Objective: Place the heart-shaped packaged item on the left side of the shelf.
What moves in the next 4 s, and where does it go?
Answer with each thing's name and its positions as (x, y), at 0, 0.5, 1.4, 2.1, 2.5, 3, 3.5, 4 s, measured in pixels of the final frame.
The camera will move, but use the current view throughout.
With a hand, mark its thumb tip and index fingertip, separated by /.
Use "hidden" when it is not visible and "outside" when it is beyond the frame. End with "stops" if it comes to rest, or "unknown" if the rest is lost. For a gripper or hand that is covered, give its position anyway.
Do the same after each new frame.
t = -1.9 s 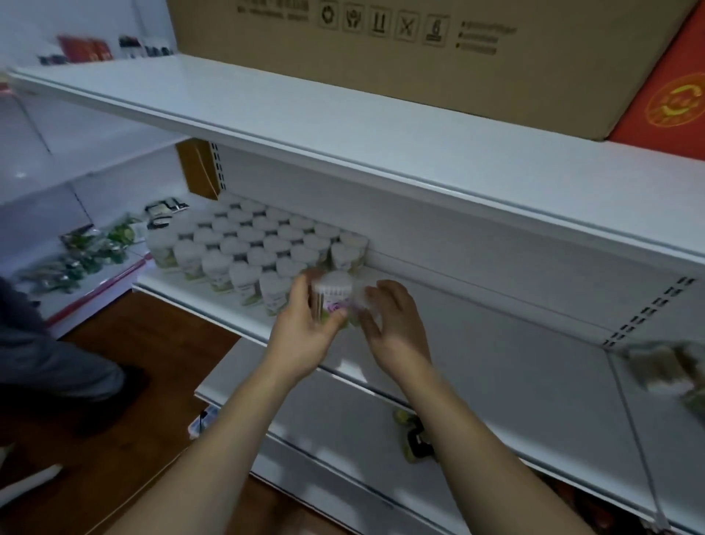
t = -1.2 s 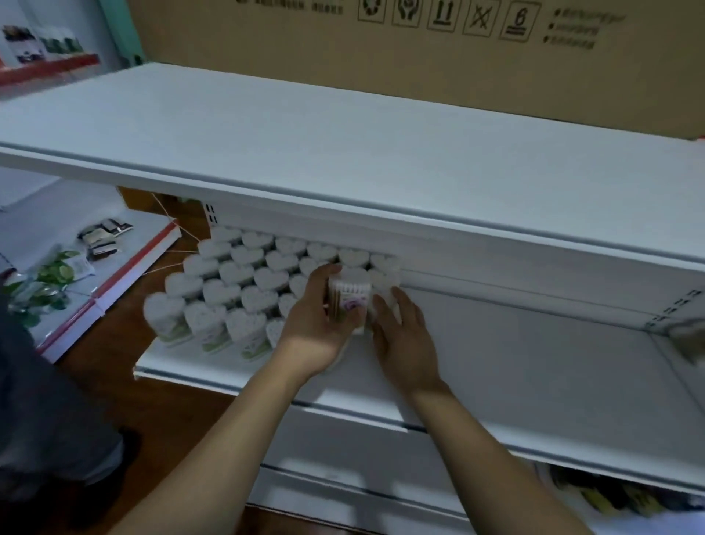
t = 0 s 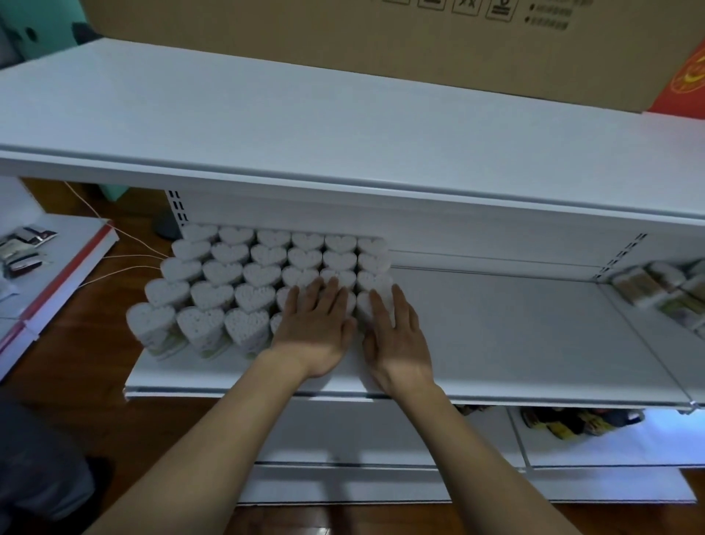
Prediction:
left hand: (351, 315)/(343, 283) (437, 301)/(415, 257) outside outside outside outside outside outside/(672, 369)
right hand: (371, 331)/(376, 296) (447, 335)/(461, 303) outside outside outside outside outside outside

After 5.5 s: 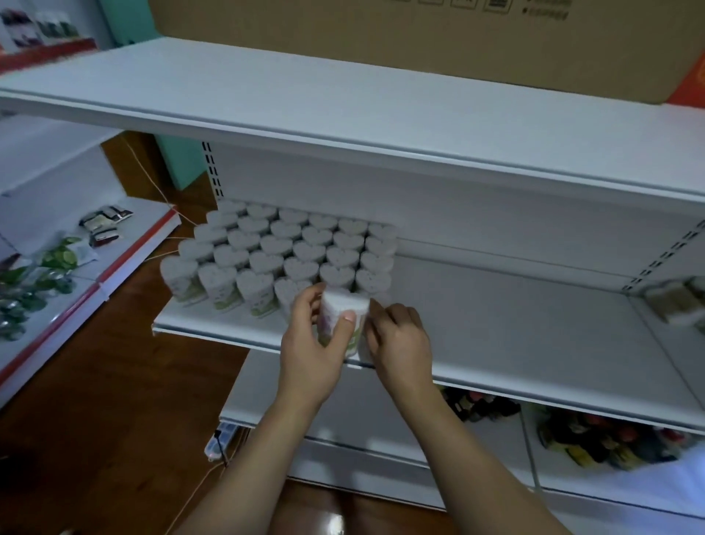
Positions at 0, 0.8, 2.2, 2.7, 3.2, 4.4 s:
heart-shaped cotton swab box: (343, 320) (436, 268) (410, 244) stops
left hand: (345, 313)/(324, 286) (449, 289)/(412, 237) (480, 298)/(456, 260) outside/(695, 348) outside outside
right hand: (374, 322)/(376, 306) (439, 268)/(449, 248) (488, 312)/(509, 290) outside outside outside

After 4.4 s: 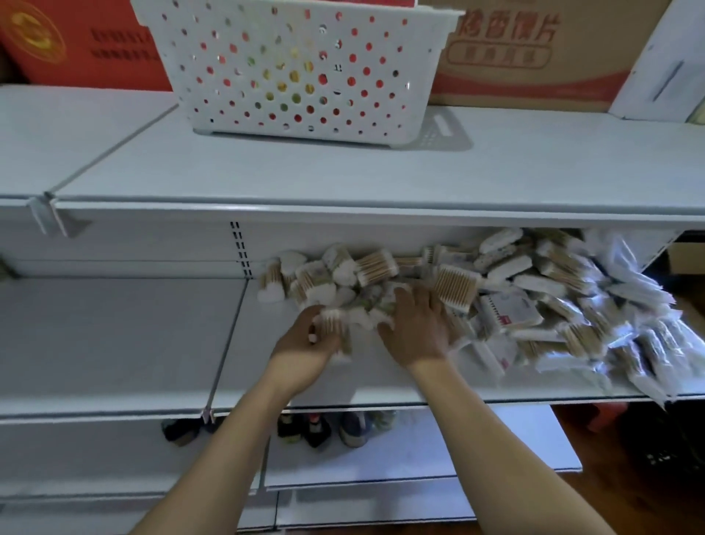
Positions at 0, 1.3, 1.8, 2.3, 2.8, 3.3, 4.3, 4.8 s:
heart-shaped cotton swab box: (332, 332) outside outside outside outside outside outside outside
heart-shaped cotton swab box: (394, 306) outside outside outside outside outside outside outside
left hand: (336, 327)/(324, 300) outside outside outside outside outside outside outside/(32, 297)
right hand: (381, 320)/(398, 290) outside outside outside outside outside outside (24, 366)/(83, 323)

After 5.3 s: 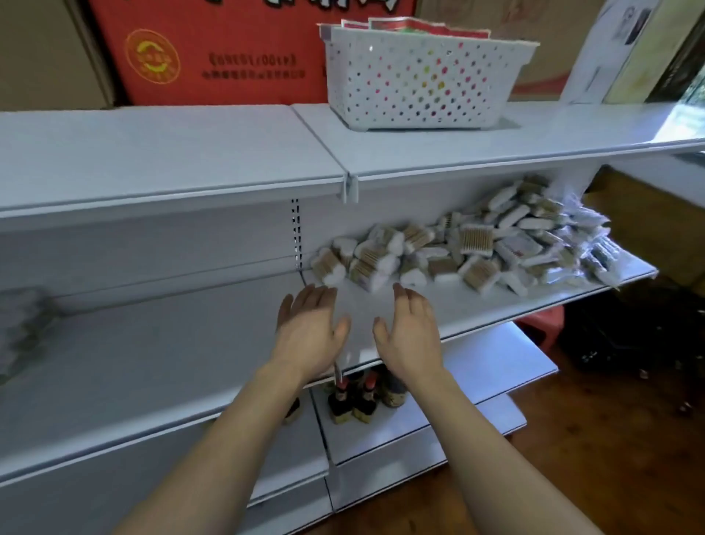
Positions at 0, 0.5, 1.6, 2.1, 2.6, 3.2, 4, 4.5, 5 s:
heart-shaped cotton swab box: (368, 275) (370, 258) (314, 301) (239, 332) (20, 409) outside outside outside outside
heart-shaped cotton swab box: (377, 256) hidden (367, 275) (287, 305) (84, 361) outside outside outside outside
left hand: (346, 312)/(331, 283) (367, 278)/(357, 273) (326, 283)/(317, 283) (244, 318)/(227, 307) outside outside outside outside outside
right hand: (379, 319)/(398, 289) (371, 267)/(393, 254) (370, 291)/(369, 275) (297, 288)/(302, 289) (89, 355)/(94, 331) outside outside outside outside

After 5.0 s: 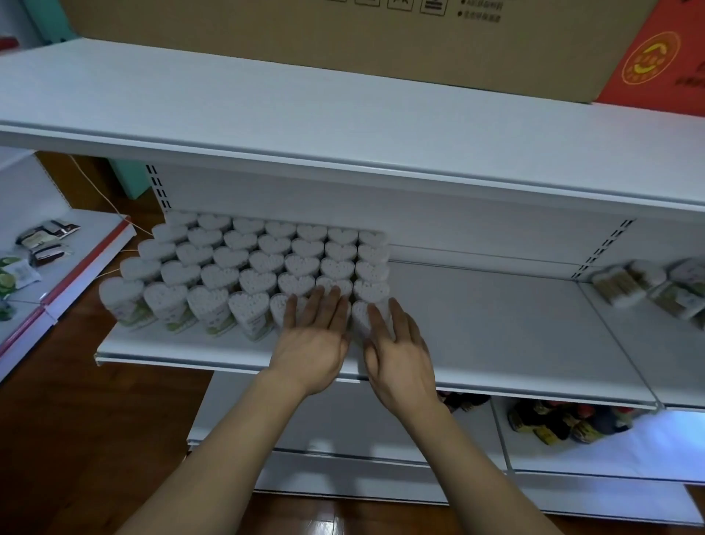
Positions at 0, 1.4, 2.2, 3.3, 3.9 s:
heart-shaped cotton swab box: (618, 286) (618, 286) (633, 308) (613, 316) (587, 318)
heart-shaped cotton swab box: (643, 276) (643, 276) (643, 276) (643, 302) (663, 320)
left hand: (348, 333)/(343, 298) (640, 320)/(612, 284) (675, 293)/(623, 298) (648, 298)/(629, 304) (630, 312)/(618, 308)
right hand: (371, 345)/(375, 310) (644, 321)/(662, 296) (654, 335)/(663, 335) (651, 313)/(642, 287) (673, 309)/(669, 289)

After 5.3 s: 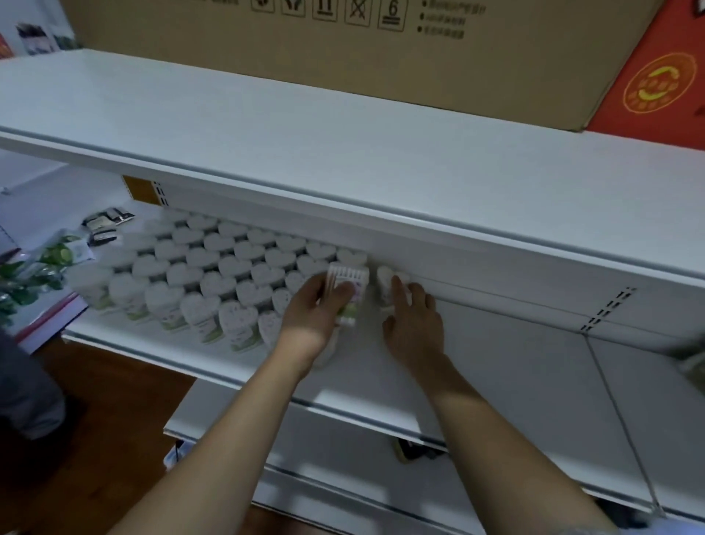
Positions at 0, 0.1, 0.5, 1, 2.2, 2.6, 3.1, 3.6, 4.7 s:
heart-shaped cotton swab box: (346, 292) (341, 291) (334, 285) (366, 283) (381, 289) (374, 288) (374, 288) hidden hidden
heart-shaped cotton swab box: (391, 285) (386, 278) (381, 273) hidden (382, 266) (382, 266) (382, 266) hidden hidden
left hand: (353, 277)/(348, 274) (350, 277)/(346, 275) (336, 276)/(336, 270) (364, 280)/(368, 276) (351, 297)/(349, 269) (426, 321)/(422, 290) (687, 458)/(662, 398) outside outside
right hand: (389, 320)/(398, 280) (385, 311)/(396, 271) (389, 303)/(399, 263) (375, 280)/(382, 262) (395, 328)/(406, 284) (459, 360)/(480, 332) outside outside outside

